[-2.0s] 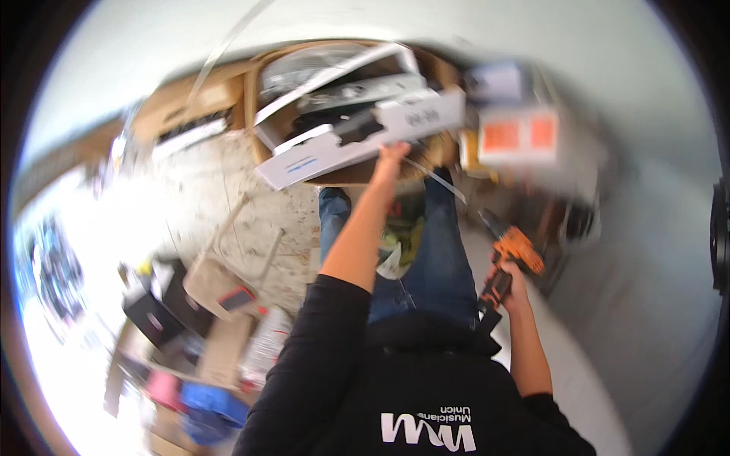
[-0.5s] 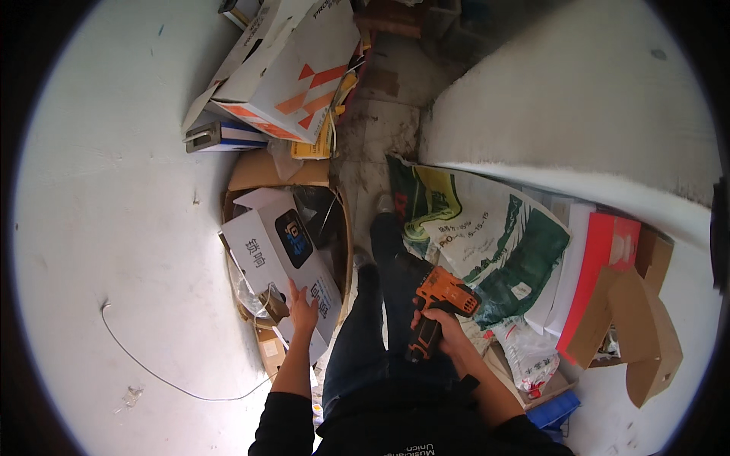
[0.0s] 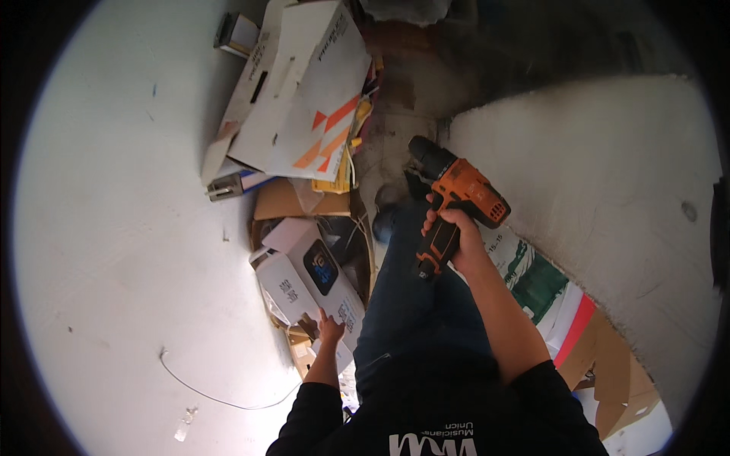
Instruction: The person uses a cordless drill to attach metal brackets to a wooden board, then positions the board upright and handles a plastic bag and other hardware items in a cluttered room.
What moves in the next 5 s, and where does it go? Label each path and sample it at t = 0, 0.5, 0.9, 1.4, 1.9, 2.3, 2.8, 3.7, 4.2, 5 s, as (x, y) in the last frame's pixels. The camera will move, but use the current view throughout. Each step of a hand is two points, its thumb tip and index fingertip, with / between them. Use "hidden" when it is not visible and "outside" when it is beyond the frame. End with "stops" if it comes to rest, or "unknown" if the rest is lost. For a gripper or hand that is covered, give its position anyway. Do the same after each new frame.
orange cordless drill: (462, 189) (470, 101) (457, 109) (440, 120) (440, 114) (445, 121) (547, 130) outside outside hidden
flat white product box: (310, 285) (335, 245) (363, 201) (410, 132) (410, 132) hidden hidden hidden hidden hidden
screwdriver bit: hidden hidden hidden hidden (385, 65) (426, 90) outside hidden hidden hidden
left hand: (344, 324)/(333, 317) (343, 161)/(346, 163) (404, 101)/(401, 98) (386, 65)/(383, 63) (383, 64)/(382, 61) (429, 91)/(430, 93) outside unknown
right hand: (444, 210)/(430, 196) (451, 106)/(447, 112) (440, 110)/(437, 115) (425, 117)/(423, 119) (425, 109)/(423, 112) (421, 112)/(423, 116) (470, 115)/(476, 100) outside outside outside

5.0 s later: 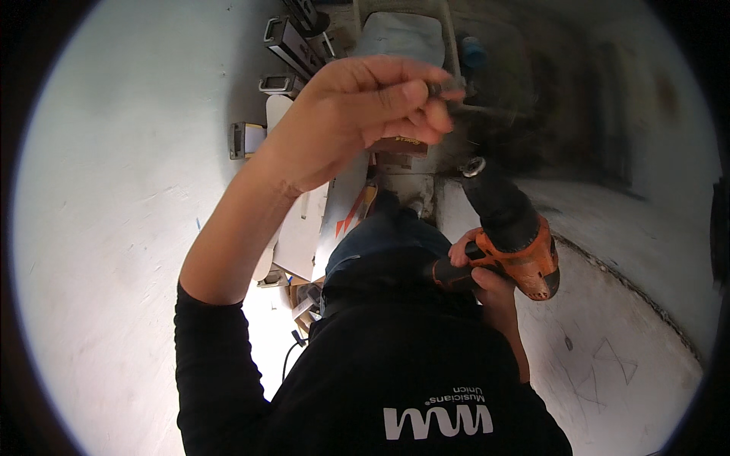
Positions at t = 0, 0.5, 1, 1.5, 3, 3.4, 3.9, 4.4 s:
orange cordless drill: (516, 251) (516, 251) (521, 241) (518, 244) (498, 219) (501, 193) (500, 205) (483, 267)
screwdriver bit: (443, 87) (422, 73) (462, 110) (448, 111) (415, 65) (404, 46) (399, 80) (413, 70)
left hand: (421, 96)/(454, 97) (411, 46)/(448, 57) (465, 100)/(465, 98) (446, 116)/(444, 105) (415, 70)/(464, 79) (423, 51)/(460, 63) (419, 84)/(452, 81) (432, 130)/(489, 156)
right hand: (473, 274)/(465, 228) (477, 272)/(468, 227) (478, 261)/(468, 223) (472, 265)/(465, 225) (449, 243)/(448, 204) (468, 222)/(448, 195) (467, 224)/(465, 201) (405, 284)/(409, 234)

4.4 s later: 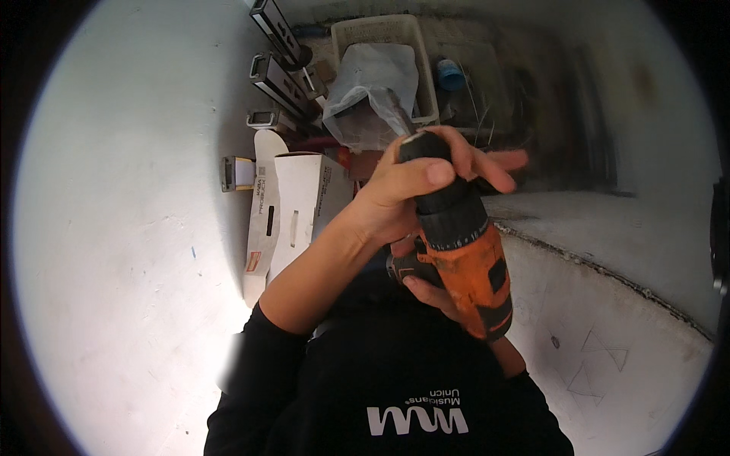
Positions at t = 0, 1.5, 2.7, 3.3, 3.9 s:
orange cordless drill: (465, 262) (448, 292) (378, 90) (496, 71) (477, 117)
screwdriver bit: (401, 114) hidden (281, 23) hidden hidden
left hand: (426, 165)/(461, 177) (422, 124)/(470, 175) (384, 90)/(336, 44) (392, 127)/(391, 141) (373, 120)/(374, 126)
right hand: (405, 283)/(405, 243) (407, 276)/(407, 261) (357, 127)/(353, 87) (464, 67)/(474, 58) (455, 115)/(463, 110)

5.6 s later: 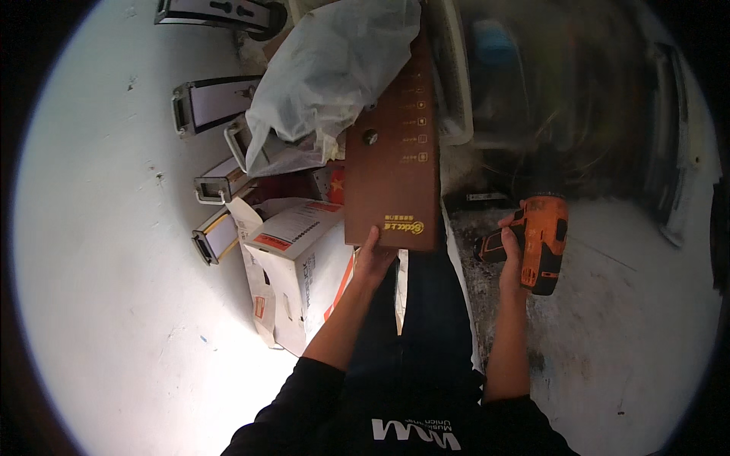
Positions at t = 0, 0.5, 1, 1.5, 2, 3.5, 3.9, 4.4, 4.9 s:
orange cordless drill: (541, 231) (565, 269) (597, 210) (657, 116) (659, 92) (632, 131) (598, 158) (534, 186) (510, 190)
brown wooden lock board: (394, 154) (401, 110) (459, 14) (449, 8) (443, 22) (431, 45) (437, 58) (451, 69) (446, 103)
translucent plastic bag: (331, 82) (281, 60) (272, 36) (266, 53) (266, 53) (282, 34) outside hidden hidden
left hand: (372, 227)/(383, 222) (360, 199)/(371, 187) (426, 17)/(440, 58) (500, 66)/(483, 69) (281, 120)/(232, 119) (265, 91)/(277, 89) outside unknown
right hand: (524, 225)/(525, 208) (558, 265)/(549, 236) (594, 210)/(577, 181) (623, 132)/(584, 56) (626, 99)/(585, 43) (603, 164)/(553, 106) (567, 191)/(542, 150) (508, 202)/(492, 188) (487, 213)/(479, 213)

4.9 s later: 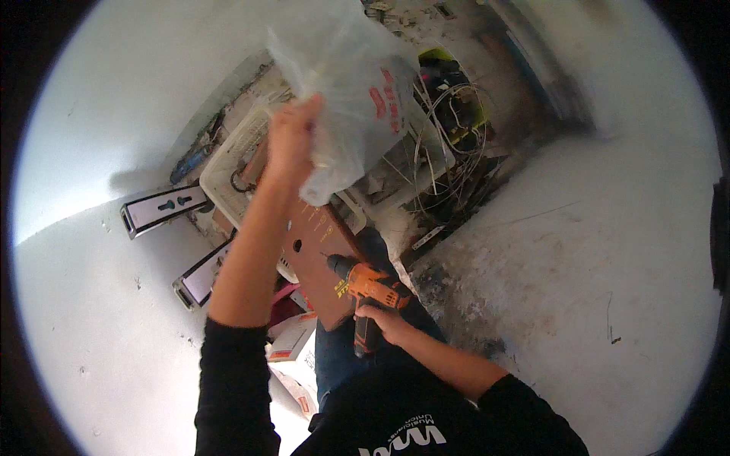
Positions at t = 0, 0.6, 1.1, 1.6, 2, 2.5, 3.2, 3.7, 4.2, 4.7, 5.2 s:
orange cordless drill: (368, 287) (401, 296) (384, 278) (387, 308) (388, 262) (358, 268) (284, 253) (277, 225) (282, 227) (311, 224) (274, 234)
screwdriver bit: (324, 255) hidden hidden hidden hidden hidden hidden hidden hidden hidden (251, 243)
brown wooden lock board: (319, 251) (293, 217) (292, 236) (275, 253) (261, 252) (286, 250) (283, 257) (299, 260) (307, 258) (282, 242) (289, 240)
translucent plastic bag: (342, 97) (384, 150) (362, 172) stops
brass lock cylinder: hidden (278, 209) (256, 260) (256, 260) (256, 260) (256, 260) (256, 260) (256, 260) (256, 260) (256, 254) (263, 245)
left hand: (319, 99)/(322, 117) (433, 217)/(430, 210) (302, 277)/(323, 267) (282, 286)/(280, 285) (296, 322)/(276, 316) (323, 329)/(304, 324) (323, 327)/(302, 321) (341, 324)/(322, 312) (345, 318)/(328, 306) (270, 254)/(272, 249) (272, 236)/(278, 238)
right hand: (358, 309)/(359, 308) (375, 310)/(376, 307) (372, 300)/(365, 278) (374, 317)/(368, 303) (383, 294)/(379, 275) (356, 296)/(356, 280) (290, 275)/(295, 272) (286, 249)/(290, 236) (290, 249)/(296, 237) (314, 251)/(320, 240) (281, 259)/(286, 255)

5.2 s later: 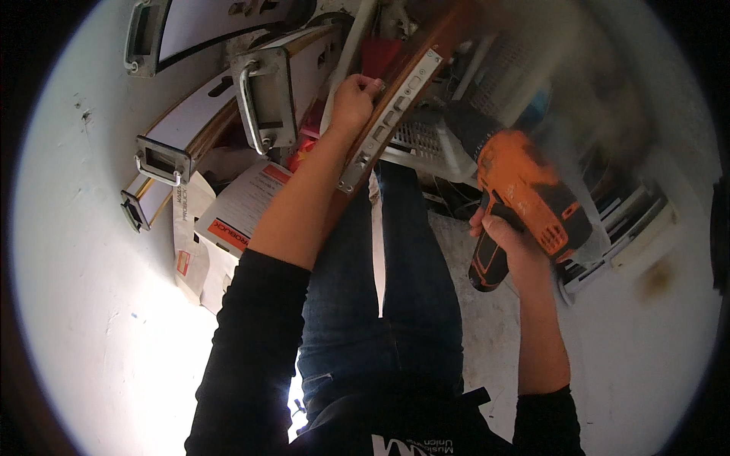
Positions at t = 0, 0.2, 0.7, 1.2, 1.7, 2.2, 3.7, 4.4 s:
orange cordless drill: (520, 185) (508, 161) (509, 162) (517, 167) (519, 173) (508, 173) (524, 176) (525, 178)
screwdriver bit: (437, 103) (423, 99) (424, 109) (429, 118) (435, 122) (428, 120) (439, 128) (439, 127)
brown wooden lock board: (388, 108) (399, 117) (404, 121) (409, 124) (411, 127) (408, 126) (408, 129) (397, 128)
brass lock cylinder: (378, 85) (387, 92) (393, 97) (397, 101) (399, 103) (394, 99) (397, 103) (379, 88)
left hand: (380, 80)/(374, 85) (388, 86)/(381, 90) (396, 88)/(387, 90) (400, 93)/(392, 92) (401, 93)/(393, 93) (399, 92)/(393, 95) (398, 97)/(393, 96) (366, 78)/(369, 76)
right hand: (487, 216)/(483, 208) (484, 198)/(481, 197) (482, 197)/(477, 191) (488, 202)/(480, 190) (490, 203)/(482, 193) (481, 202)/(470, 189) (496, 210)/(490, 202) (499, 212)/(488, 200)

